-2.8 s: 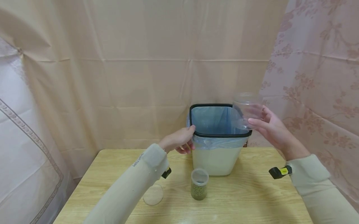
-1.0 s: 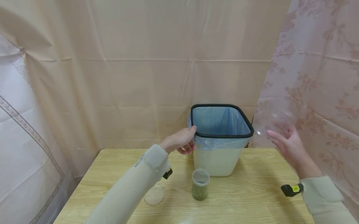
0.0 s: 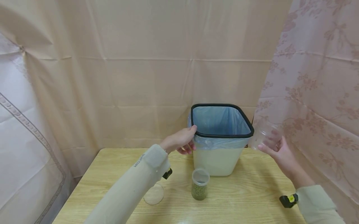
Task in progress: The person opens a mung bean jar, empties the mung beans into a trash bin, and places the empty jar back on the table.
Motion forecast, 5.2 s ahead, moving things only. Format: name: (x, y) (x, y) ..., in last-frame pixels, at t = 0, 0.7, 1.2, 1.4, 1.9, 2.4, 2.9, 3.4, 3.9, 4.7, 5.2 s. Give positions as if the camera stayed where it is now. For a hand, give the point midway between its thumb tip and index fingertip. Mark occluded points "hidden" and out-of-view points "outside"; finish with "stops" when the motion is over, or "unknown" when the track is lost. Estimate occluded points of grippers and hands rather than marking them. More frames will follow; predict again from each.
empty clear plastic jar: (265, 138) (259, 152) (255, 161) (253, 163) (249, 167) (248, 170) stops
right hand: (267, 136) (260, 150) (256, 158) (255, 161) (252, 164) (251, 168) (250, 169) (249, 170) (249, 170) (252, 165) (248, 164)

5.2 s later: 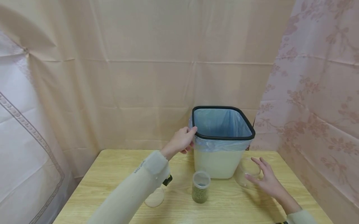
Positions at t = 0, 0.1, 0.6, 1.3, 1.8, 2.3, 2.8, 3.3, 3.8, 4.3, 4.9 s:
left hand: (196, 133) (195, 133) (190, 132) (189, 140) (188, 146) (187, 154) (192, 170) (197, 178) (200, 182) (203, 185) (205, 186)
right hand: (249, 166) (248, 167) (243, 166) (239, 164) (234, 165) (230, 166) (219, 171) (214, 174) (212, 175) (209, 176) (208, 177)

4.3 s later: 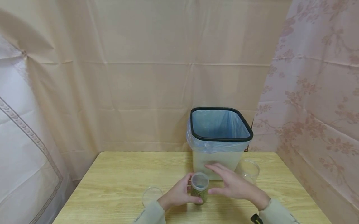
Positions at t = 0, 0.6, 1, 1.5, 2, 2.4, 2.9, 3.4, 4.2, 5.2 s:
clear jar of mung beans: (199, 191) (199, 191) (198, 191) (195, 189) (186, 180) (183, 180) (177, 180) stops
small translucent screw lid: (200, 180) (200, 181) (199, 181) (197, 179) (193, 173) stops
left hand: (201, 187) (203, 187) (202, 188) (197, 187) (189, 182) (186, 180) (181, 179) stops
right hand: (207, 177) (206, 178) (206, 178) (203, 178) (198, 176) (194, 174) (190, 174) stops

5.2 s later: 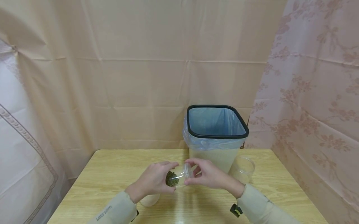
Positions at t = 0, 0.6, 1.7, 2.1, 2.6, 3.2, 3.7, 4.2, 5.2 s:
left hand: (178, 176) (177, 178) (176, 184) (177, 182) (177, 180) (176, 180) (177, 180) (177, 179) (179, 182)

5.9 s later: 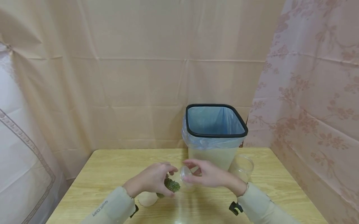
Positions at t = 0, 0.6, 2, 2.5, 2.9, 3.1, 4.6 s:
right hand: (184, 171) (186, 176) (184, 180) (185, 181) (184, 173) (184, 176) (187, 180)

